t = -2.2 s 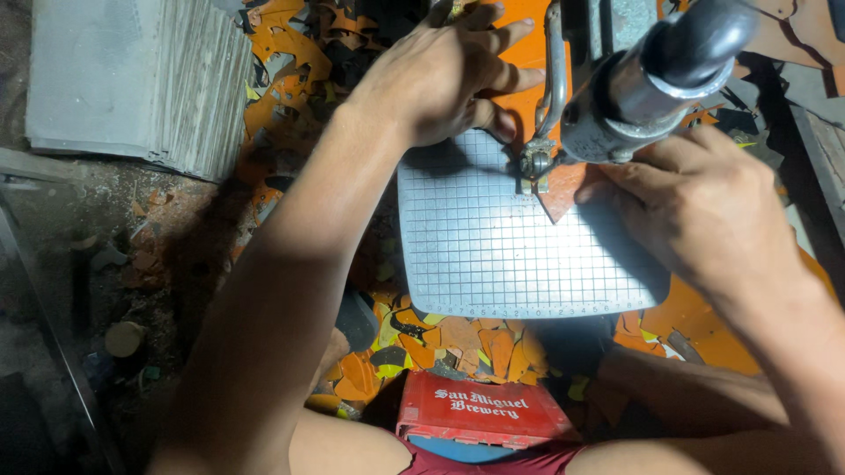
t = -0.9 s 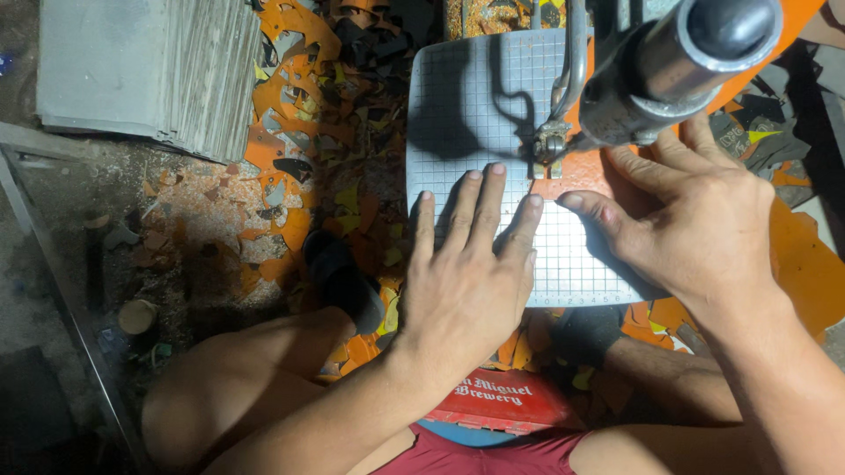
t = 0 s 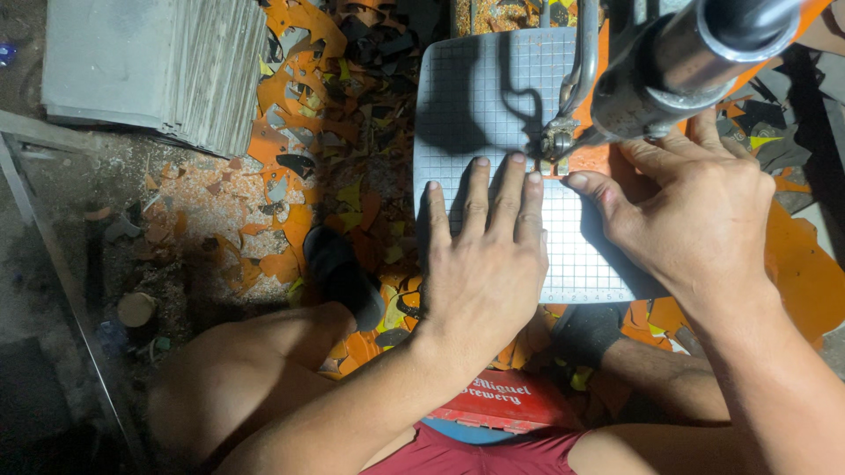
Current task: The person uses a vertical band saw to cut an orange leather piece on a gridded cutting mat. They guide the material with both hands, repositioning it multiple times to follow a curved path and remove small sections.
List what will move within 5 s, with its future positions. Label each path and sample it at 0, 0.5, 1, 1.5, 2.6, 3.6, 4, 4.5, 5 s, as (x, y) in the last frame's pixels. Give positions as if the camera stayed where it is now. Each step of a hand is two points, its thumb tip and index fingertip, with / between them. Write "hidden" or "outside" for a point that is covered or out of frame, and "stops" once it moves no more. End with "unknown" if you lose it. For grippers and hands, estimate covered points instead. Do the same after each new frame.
large orange leather piece: (601, 139) (604, 131) (605, 95) (573, 36) (465, 93) (486, 150) (483, 139) (484, 141) (483, 168)
left hand: (534, 234)/(525, 176) (544, 234)/(529, 169) (537, 225)/(526, 156) (532, 131)/(568, 52) (522, 237)/(513, 170) (462, 238)/(486, 170) (458, 224)/(476, 160) (474, 234)/(491, 166) (519, 254)/(499, 187)
right hand: (584, 183)/(619, 137) (579, 176)/(626, 150) (602, 153)/(634, 151) (622, 163)/(635, 147) (614, 293)/(620, 252) (592, 189)/(624, 170) (588, 187)/(609, 163) (603, 163)/(599, 136) (627, 125)/(620, 101)

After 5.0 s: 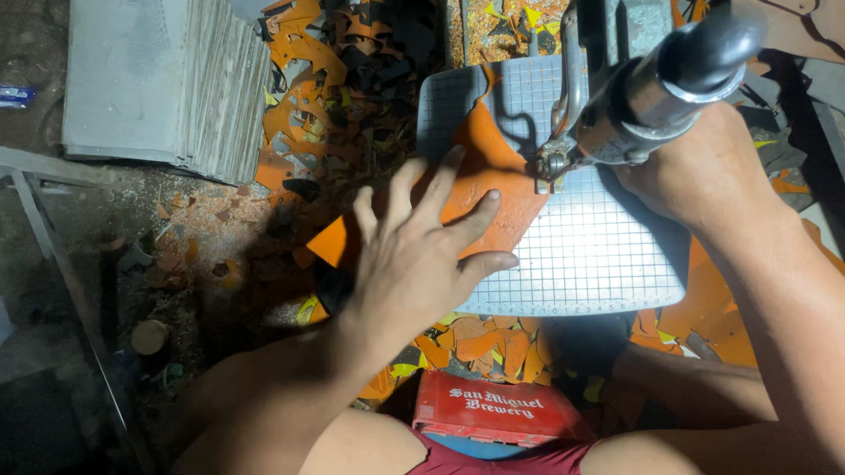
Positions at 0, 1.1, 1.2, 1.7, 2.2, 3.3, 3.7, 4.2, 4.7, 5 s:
large orange leather piece: (475, 191) (483, 200) (482, 199) (481, 234) (564, 321) (552, 270) (554, 263) (562, 251) (563, 239) (565, 228)
left hand: (513, 270)/(492, 208) (551, 255)/(513, 188) (548, 257)/(511, 191) (551, 280)/(507, 203) (467, 315)/(515, 279) (465, 279)/(492, 256) (461, 265)/(497, 251) (482, 264)/(506, 241) (475, 255)/(507, 229) (475, 243)/(508, 222)
right hand: (609, 144)/(600, 124) (595, 130)/(604, 115) (595, 121)/(608, 110) (628, 144)/(633, 135) (582, 329)/(586, 259) (527, 328)/(585, 222) (534, 319)/(589, 209) (550, 301)/(589, 180) (553, 291)/(587, 172) (554, 280)/(587, 166)

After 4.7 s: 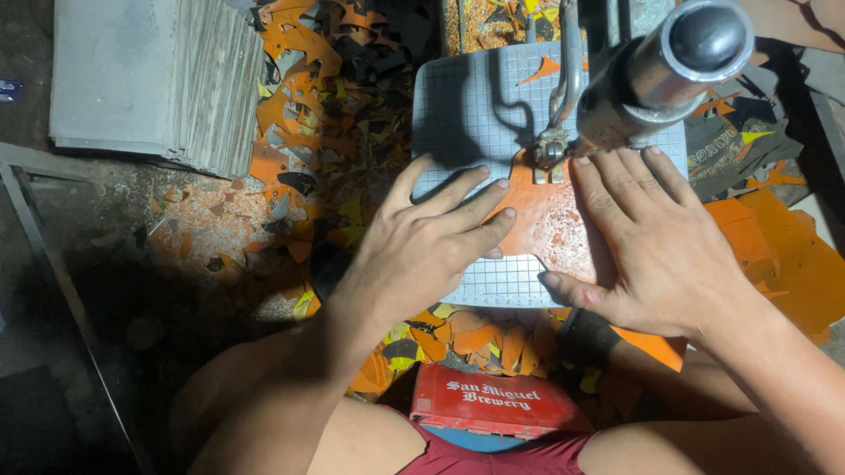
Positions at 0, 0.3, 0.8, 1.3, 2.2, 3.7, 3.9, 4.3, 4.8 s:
large orange leather piece: (561, 227) (564, 215) (570, 205) (580, 192) (571, 142) (516, 100) (516, 97) (526, 65) (647, 197)
small orange leather offcut: hidden hidden hidden hidden hidden hidden hidden (504, 157) (513, 196)
left hand: (472, 243)/(505, 217) (472, 231)/(505, 210) (481, 220)/(509, 191) (485, 210)/(513, 172) (521, 210)/(511, 161) (499, 204)/(481, 159) (491, 195)/(480, 162) (498, 193)/(483, 167) (471, 224)/(490, 203)
right hand: (551, 279)/(587, 158) (553, 268)/(586, 152) (562, 250)/(587, 139) (568, 233)/(579, 119) (597, 200)/(598, 141) (613, 144)/(589, 105) (610, 142)/(592, 114) (601, 129)/(594, 103) (633, 232)/(651, 149)

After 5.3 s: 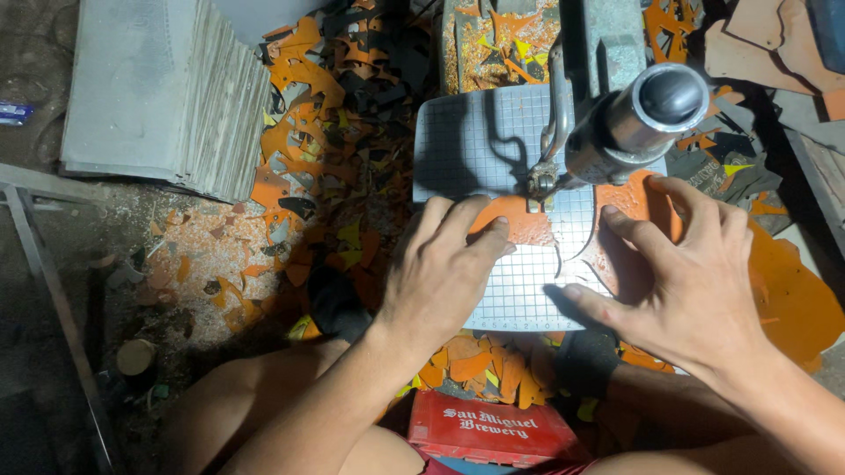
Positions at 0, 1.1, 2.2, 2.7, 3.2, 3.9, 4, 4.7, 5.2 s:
large orange leather piece: (634, 224) (620, 234) (621, 223) (618, 206) (617, 196) (643, 185) (634, 212) (622, 258) (597, 240)
small orange leather offcut: (515, 220) (510, 216) (508, 205) (508, 189) (503, 177) (489, 198) (477, 249) (418, 219) hidden
left hand: (502, 250)/(503, 223) (481, 235)/(498, 227) (483, 230)/(501, 219) (495, 218)/(512, 197) (491, 212)/(512, 190) (480, 219)/(463, 204) (458, 279)/(449, 250) (475, 287)/(429, 197) (521, 309)/(511, 246)
right hand: (579, 294)/(617, 223) (558, 282)/(605, 210) (569, 261)/(613, 180) (563, 240)/(604, 160) (557, 227)/(593, 158) (583, 207)/(610, 152) (599, 247)/(623, 179) (615, 330)/(611, 243) (554, 281)/(585, 205)

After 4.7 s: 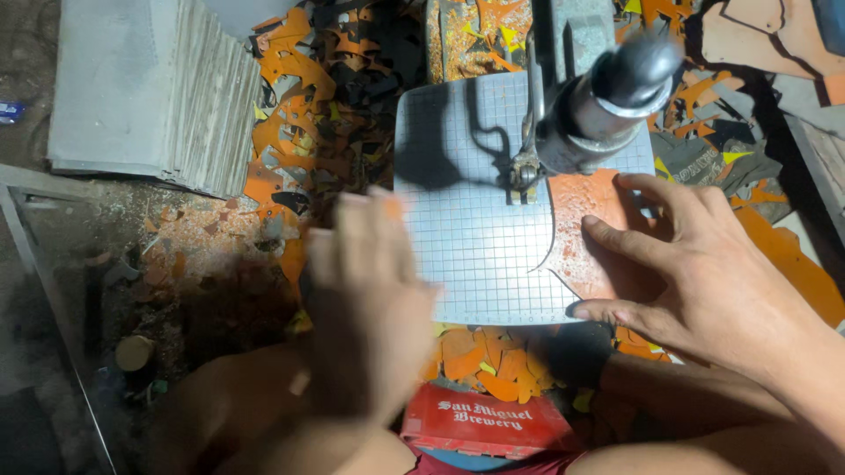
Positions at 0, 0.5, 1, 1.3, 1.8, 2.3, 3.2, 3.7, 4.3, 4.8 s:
large orange leather piece: (605, 240) (578, 223) (575, 217) (575, 205) (566, 210) (564, 216) (557, 239) (543, 235) (535, 246) (511, 239)
left hand: (453, 273)/(404, 183) (503, 294)/(493, 231) (506, 277)/(497, 213) (508, 271)/(504, 210) (503, 263)/(495, 200) (503, 253)/(495, 190) (532, 311)/(508, 249) (525, 348)/(498, 281) (454, 310)/(460, 257) (423, 271)/(436, 238)
right hand: (599, 313)/(594, 225) (536, 266)/(565, 187) (544, 250)/(568, 176) (560, 235)/(554, 163) (539, 235)/(556, 169) (527, 231)/(565, 175) (520, 276)/(569, 163) (505, 262)/(585, 163) (633, 246)/(588, 195) (611, 288)/(574, 226)

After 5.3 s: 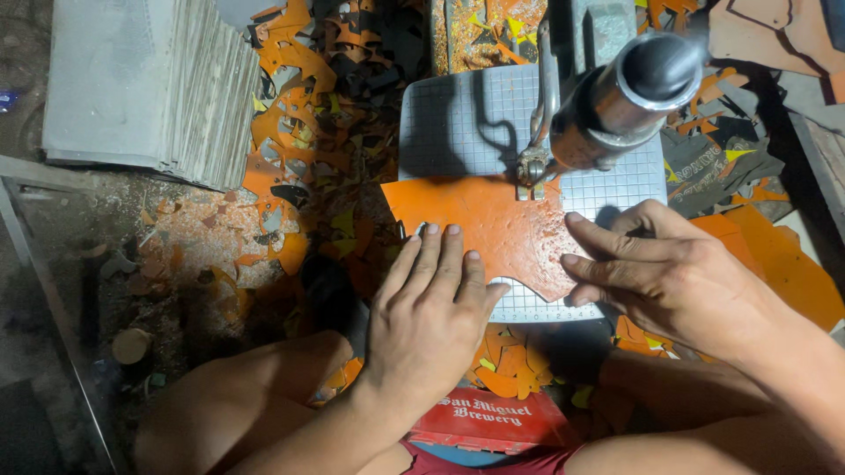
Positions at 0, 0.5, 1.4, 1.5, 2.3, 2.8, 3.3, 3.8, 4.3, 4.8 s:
large orange leather piece: (499, 230) (499, 218) (502, 189) (503, 183) (508, 148) (510, 126) (520, 114) (528, 106) (538, 121) (546, 155)
left hand: (505, 291)/(470, 254) (516, 270)/(485, 239) (481, 235)/(482, 203) (485, 228)/(483, 198) (463, 188)/(483, 177) (479, 147)/(490, 141) (487, 133)/(490, 129) (497, 98)/(489, 115) (479, 90)/(495, 84) (490, 95)/(486, 78)
right hand: (591, 302)/(567, 264) (598, 284)/(576, 247) (583, 266)/(569, 233) (583, 263)/(569, 231) (570, 240)/(561, 198) (573, 233)/(571, 194) (565, 229)/(571, 193) (573, 232)/(573, 191) (599, 202)/(590, 183) (576, 214)/(586, 141)

